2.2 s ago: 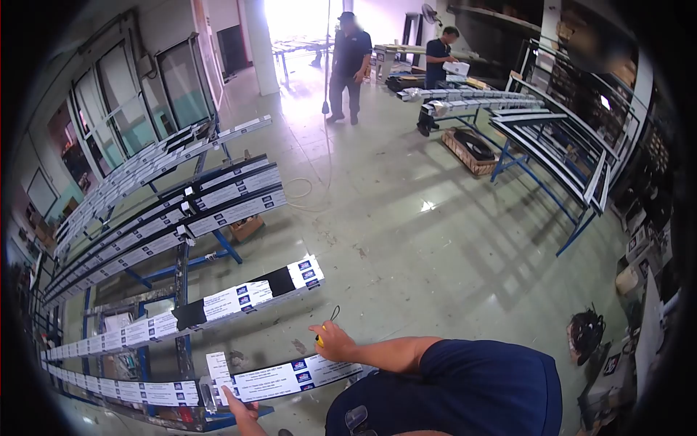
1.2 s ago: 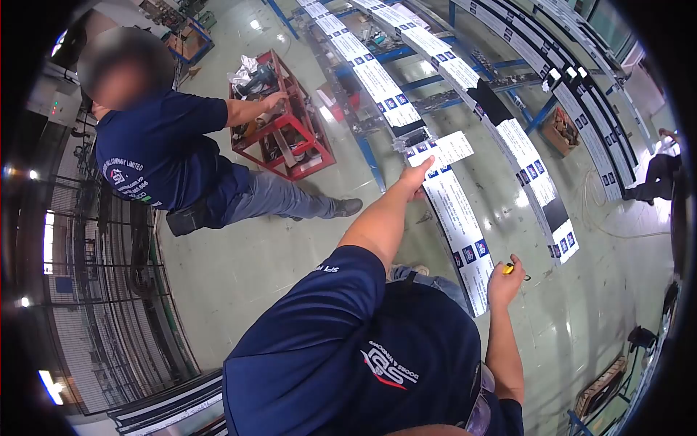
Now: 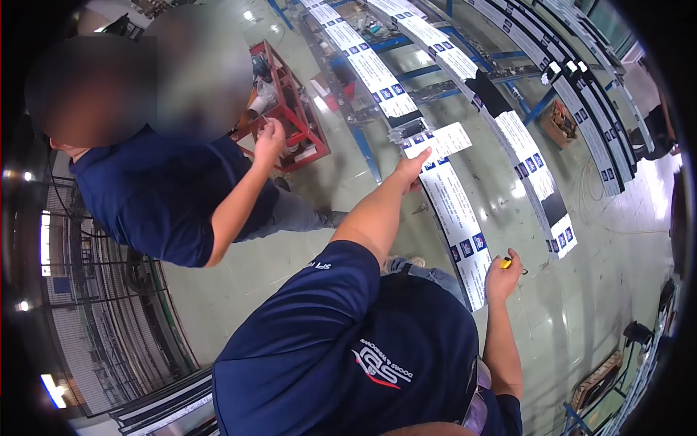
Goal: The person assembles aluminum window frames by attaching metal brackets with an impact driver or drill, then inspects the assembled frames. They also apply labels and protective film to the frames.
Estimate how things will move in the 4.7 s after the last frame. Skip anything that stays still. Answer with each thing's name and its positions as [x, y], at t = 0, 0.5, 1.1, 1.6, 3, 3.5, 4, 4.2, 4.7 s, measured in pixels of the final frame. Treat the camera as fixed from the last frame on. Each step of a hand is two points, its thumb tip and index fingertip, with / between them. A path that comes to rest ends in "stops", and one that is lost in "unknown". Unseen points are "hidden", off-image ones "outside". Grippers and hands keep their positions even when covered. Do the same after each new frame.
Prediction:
yellow tape measure: [505, 263] [506, 263] [505, 263] [505, 263] [505, 264] [505, 264] [504, 285] [370, 240] [288, 127]
left hand: [430, 149]/[430, 165] [431, 152]/[428, 163] [429, 150]/[427, 165] [430, 148]/[429, 166] [426, 147]/[427, 162] [427, 148]/[428, 164] [428, 149]/[427, 164] [432, 125]/[429, 138] [411, 118]/[397, 127]
right hand: [500, 258]/[512, 251] [501, 258]/[512, 250] [500, 259]/[513, 251] [501, 260]/[514, 252] [501, 260]/[516, 253] [503, 259]/[516, 252] [491, 291]/[507, 232] [375, 252]/[323, 117] [281, 148]/[279, 6]

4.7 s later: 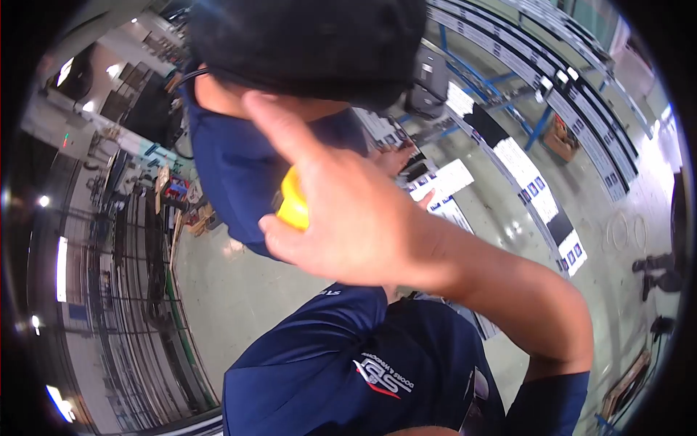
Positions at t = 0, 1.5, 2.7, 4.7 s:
yellow tape measure: [292, 201] [516, 284] [516, 283] hidden
left hand: [414, 161]/[402, 170] [432, 187]/[437, 202] stops
right hand: [288, 215]/[274, 100] [511, 276]/[534, 269] [511, 277]/[532, 267] unknown

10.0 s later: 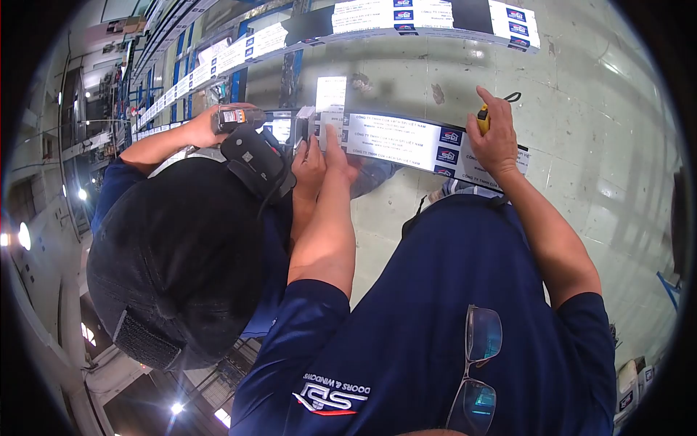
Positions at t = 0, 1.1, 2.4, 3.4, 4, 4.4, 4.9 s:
yellow tape measure: [482, 120] [483, 119] [480, 117] [485, 116] [574, 208] [576, 187] [576, 147]
right hand: [474, 117]/[480, 87] [474, 117]/[479, 88] [466, 116]/[471, 88] [475, 115]/[477, 88] [578, 172]/[562, 189] [574, 198]/[570, 202] [566, 125]/[561, 121]

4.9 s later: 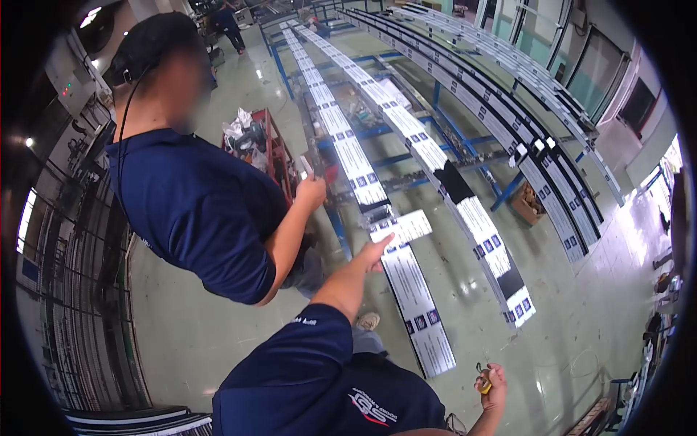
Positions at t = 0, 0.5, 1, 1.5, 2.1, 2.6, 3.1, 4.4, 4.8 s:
yellow tape measure: [484, 383] [438, 327] [436, 330] [440, 321] [440, 324] [440, 322] [438, 322] hidden hidden
right hand: [491, 368]/[488, 365] [447, 314]/[445, 311] [437, 314]/[438, 310] [429, 316]/[431, 311] [428, 319]/[432, 314] [431, 317]/[432, 311] [431, 316]/[432, 311] [393, 217]/[387, 204] [394, 218]/[390, 211]

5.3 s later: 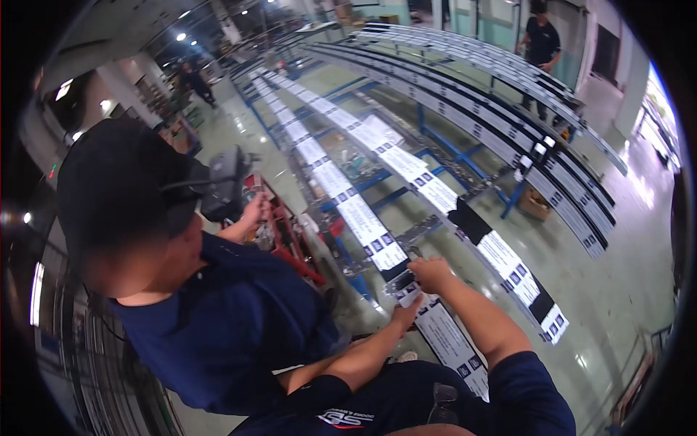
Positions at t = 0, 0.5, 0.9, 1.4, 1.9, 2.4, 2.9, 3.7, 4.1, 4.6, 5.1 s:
yellow tape measure: hidden hidden [461, 298] [490, 360] [492, 366] [466, 321] hidden hidden hidden [442, 300] [438, 300]
right hand: [423, 282]/[412, 270] [421, 280]/[412, 267] [459, 303]/[457, 275] [486, 360]/[491, 342] [488, 367]/[490, 353] [456, 323]/[459, 315] [437, 289]/[442, 299] [435, 294]/[441, 301] [436, 297]/[441, 301] [428, 304]/[440, 301] [422, 308]/[441, 301]

